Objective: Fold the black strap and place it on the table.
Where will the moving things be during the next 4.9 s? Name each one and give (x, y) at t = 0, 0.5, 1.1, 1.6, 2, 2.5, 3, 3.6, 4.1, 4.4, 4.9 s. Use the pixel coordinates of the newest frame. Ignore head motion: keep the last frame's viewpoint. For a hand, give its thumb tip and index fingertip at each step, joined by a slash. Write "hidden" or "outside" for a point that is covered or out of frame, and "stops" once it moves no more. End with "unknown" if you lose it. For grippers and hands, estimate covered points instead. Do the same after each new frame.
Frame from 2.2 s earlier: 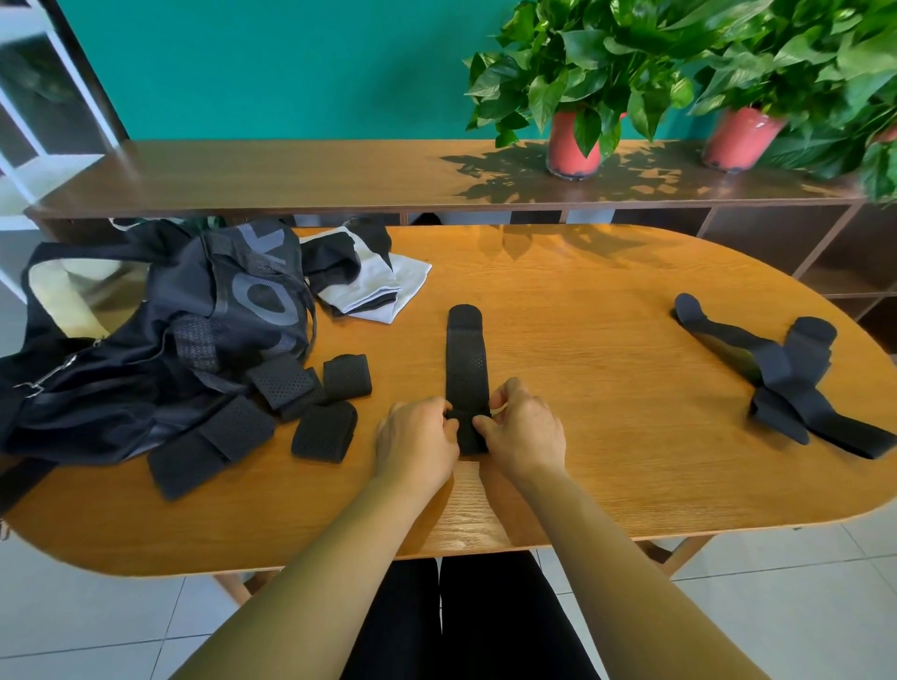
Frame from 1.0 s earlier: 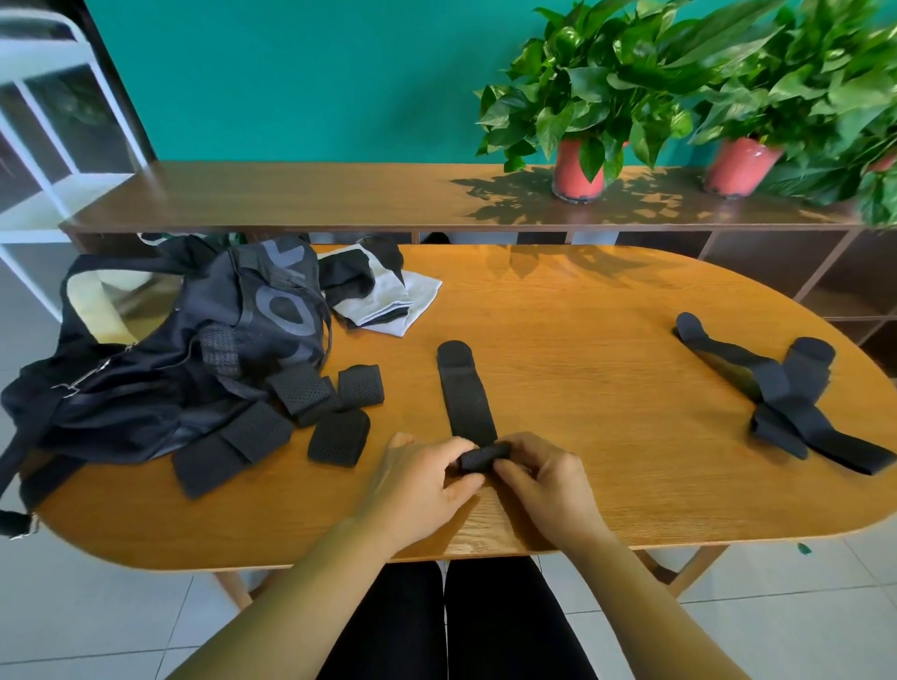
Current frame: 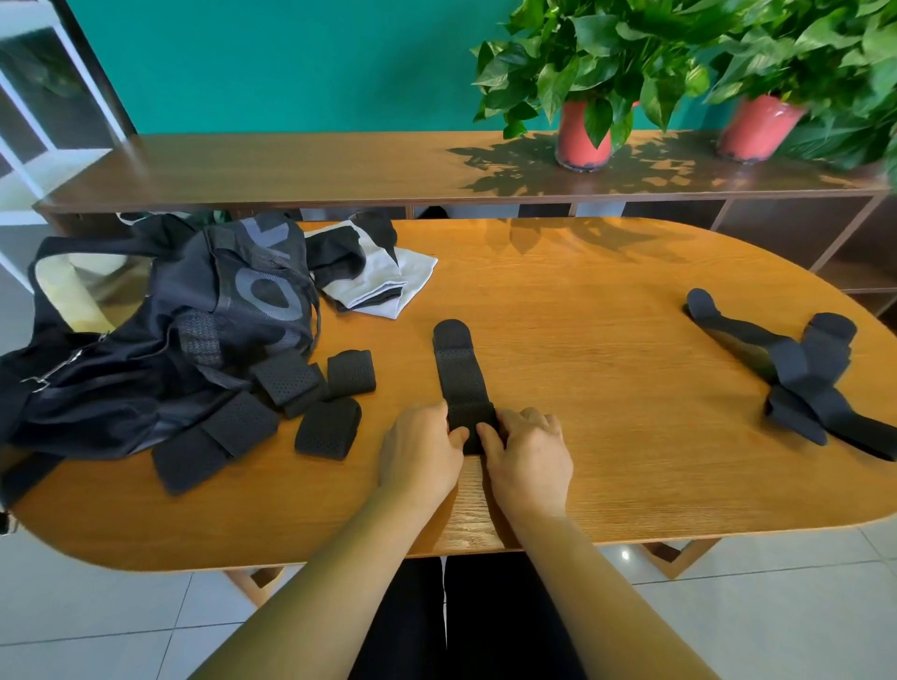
black elastic strap: (462, 388) (465, 387) (473, 423) (465, 413) (462, 412) (455, 409) (463, 437) (454, 431) (460, 432) (453, 423) (397, 382)
left hand: (465, 419)/(448, 421) (481, 438)/(470, 398) (481, 490)/(472, 453) (456, 435)/(447, 456) (459, 429)/(451, 443) (473, 461)/(473, 406) (454, 468)/(465, 431) (437, 429)/(433, 430) (444, 441)/(450, 408) (438, 435)/(454, 403) (375, 406)/(394, 371)
right hand: (485, 424)/(497, 423) (484, 421)/(498, 403) (502, 481)/(492, 456) (494, 431)/(494, 427) (489, 430)/(494, 428) (486, 437)/(481, 438) (492, 472)/(475, 444) (476, 426)/(475, 416) (474, 421)/(478, 404) (463, 452)/(453, 437) (408, 414)/(399, 402)

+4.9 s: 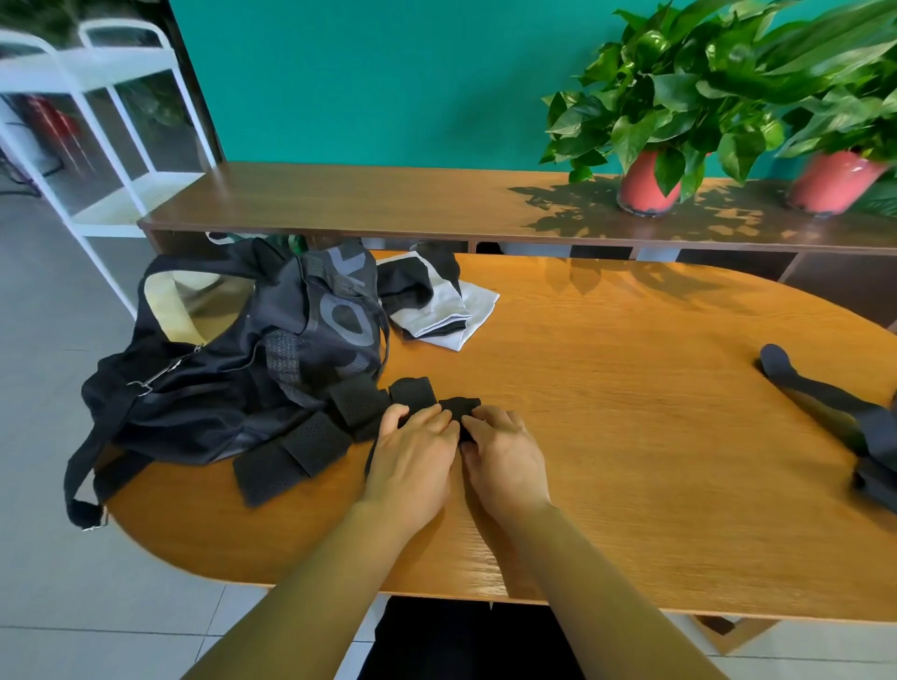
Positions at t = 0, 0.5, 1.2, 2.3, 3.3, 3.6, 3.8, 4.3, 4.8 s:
black elastic strap: (461, 415) (448, 400) stops
black elastic strap: (862, 418) (862, 418) (862, 418) (867, 425) (602, 427) (582, 436) (574, 433) (571, 433) (560, 441)
left hand: (443, 438)/(462, 405) (431, 430)/(447, 395) (608, 447)/(622, 440) (788, 442)/(792, 430) (617, 484)/(622, 454) (599, 526)/(606, 498) (581, 526)/(592, 498) (578, 524)/(586, 505) (581, 560)/(573, 504)
right hand: (471, 448)/(463, 435) (473, 422)/(457, 402) (692, 445)/(678, 413) (886, 429)/outside (641, 448)/(625, 420) (605, 491)/(578, 464) (582, 461)/(557, 431) (562, 408)/(552, 381) (600, 457)/(572, 417)

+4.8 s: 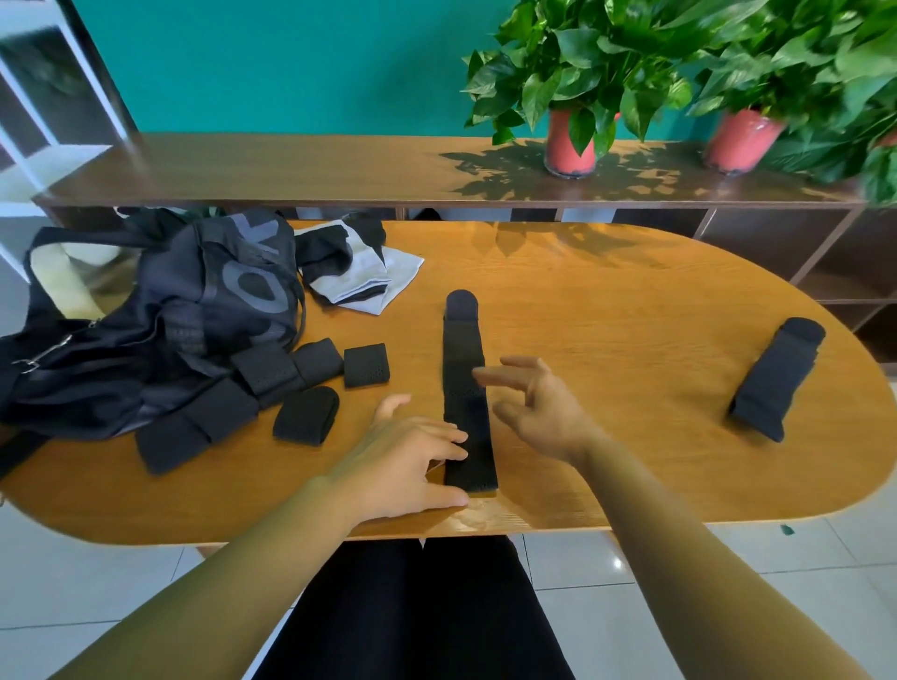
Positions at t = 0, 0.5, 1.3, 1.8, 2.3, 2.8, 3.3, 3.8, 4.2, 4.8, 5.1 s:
black elastic strap: (467, 391) (456, 379) (453, 372) (453, 372) (447, 382) (446, 373) (445, 372) (453, 398) (457, 400) (449, 401) (447, 401)
left hand: (475, 494)/(475, 447) (449, 446)/(453, 411) (446, 409)/(450, 384) (464, 439)/(462, 399) (447, 426)/(456, 425) (443, 396)/(437, 385) (437, 408)/(446, 373) (450, 447)/(455, 429) (449, 421)/(438, 426) (444, 421)/(436, 369) (448, 421)/(438, 373)
right hand: (500, 402)/(474, 367) (487, 456)/(479, 426) (478, 409)/(482, 408) (479, 451)/(469, 406) (480, 437)/(468, 420) (477, 401)/(477, 405) (473, 403)/(479, 386) (473, 461)/(457, 415) (476, 432)/(484, 428) (469, 436)/(478, 431) (470, 436)/(476, 419)

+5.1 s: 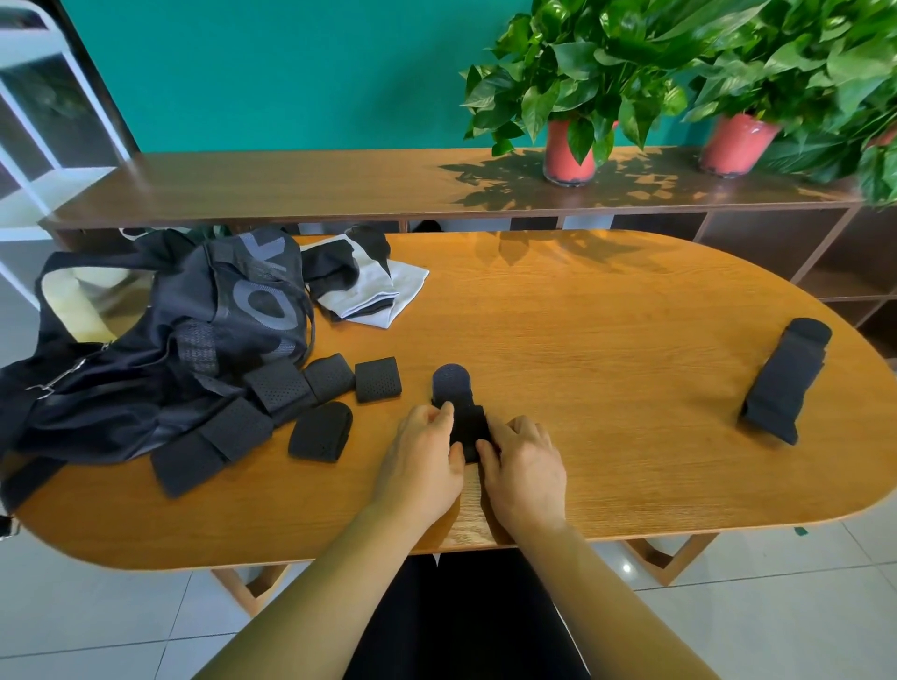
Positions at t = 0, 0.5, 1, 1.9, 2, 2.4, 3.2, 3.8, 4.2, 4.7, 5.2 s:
black elastic strap: (461, 414) (459, 416) (458, 418) (448, 415) (450, 414) (454, 419) (367, 407) (355, 408) stops
black elastic strap: (785, 379) (785, 379) (785, 379) (785, 379) (785, 379) (785, 379) (785, 379) (785, 379) (785, 379) (775, 371) (646, 366)
left hand: (462, 433)/(450, 385) (474, 455)/(453, 397) (450, 438)/(454, 421) (434, 407)/(425, 389) (436, 408)/(427, 368) (437, 419)/(438, 385) (339, 417)/(349, 407) (411, 413)/(423, 398) (602, 400)/(607, 390) (663, 386)/(668, 376) (577, 398)/(587, 380)
right hand: (484, 448)/(490, 430) (485, 440)/(488, 443) (479, 441)/(471, 414) (466, 409)/(474, 400) (467, 406)/(474, 387) (461, 423)/(464, 419) (391, 419)/(386, 397) (495, 409)/(484, 388) (701, 378)/(686, 354) (744, 392)/(756, 367) (618, 388)/(627, 360)

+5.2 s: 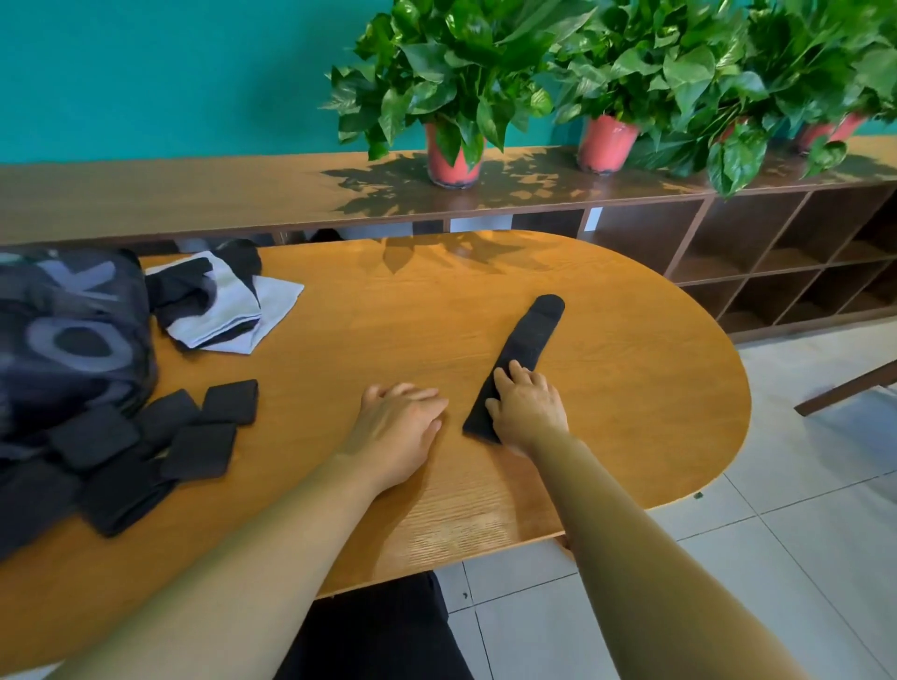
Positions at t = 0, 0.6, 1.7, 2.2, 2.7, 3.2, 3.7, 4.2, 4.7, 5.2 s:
black elastic strap: (514, 367) (350, 407) (336, 415) (310, 421) (313, 416) (315, 411) (317, 411) (312, 418) (308, 428) (306, 422)
left hand: (440, 410)/(453, 389) (318, 450)/(335, 423) (337, 485)/(339, 448) (331, 539)/(328, 447) (301, 479)/(303, 458) (301, 454)/(297, 429) (301, 460)/(319, 438) (304, 494)/(321, 438) (298, 477)/(302, 477) (298, 461)/(284, 488)
right hand: (488, 393)/(499, 363) (337, 440)/(337, 403) (338, 375)/(329, 343) (369, 483)/(333, 436) (350, 473)/(347, 464) (352, 448)/(354, 444) (345, 449)/(360, 442) (341, 498)/(327, 461) (321, 472)/(322, 452) (337, 449)/(343, 435)

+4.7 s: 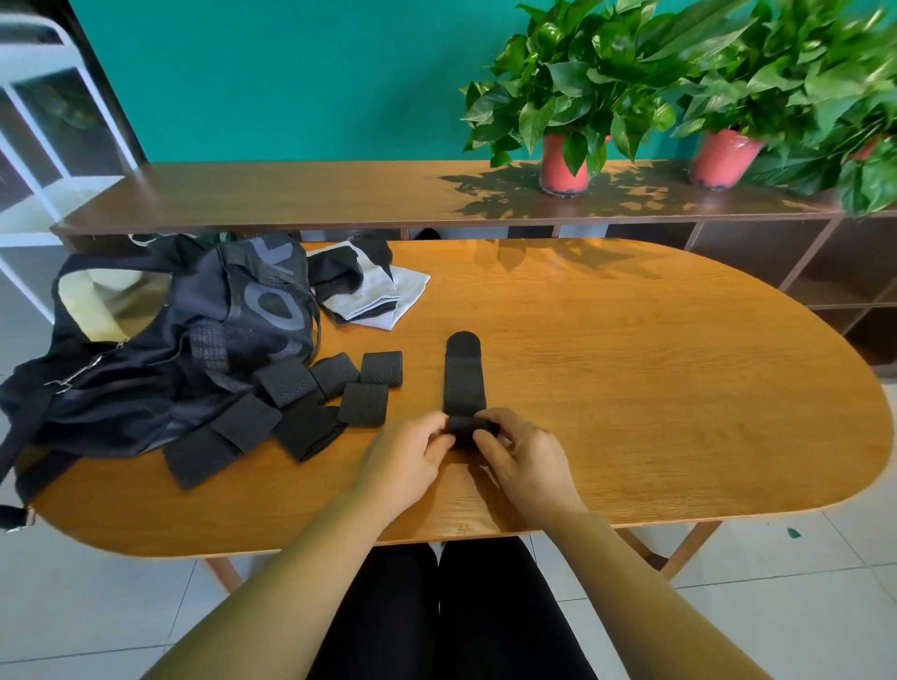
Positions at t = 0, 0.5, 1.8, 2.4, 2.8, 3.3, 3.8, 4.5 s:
black elastic strap: (465, 393) (458, 389) (472, 402) (472, 397) (472, 397) (468, 396) (458, 421) (457, 413)
left hand: (453, 434)/(455, 434) (449, 421)/(442, 441) (463, 428)/(460, 392) (462, 409)/(446, 368) (458, 413)/(465, 378) (469, 428)/(467, 394) (454, 460)/(465, 420) (447, 418)/(434, 444)
right hand: (478, 430)/(475, 415) (481, 416)/(483, 406) (496, 432)/(497, 429) (484, 442)/(498, 415) (494, 439)/(490, 412) (484, 443)/(480, 434) (489, 471)/(476, 442) (479, 411)/(478, 403)

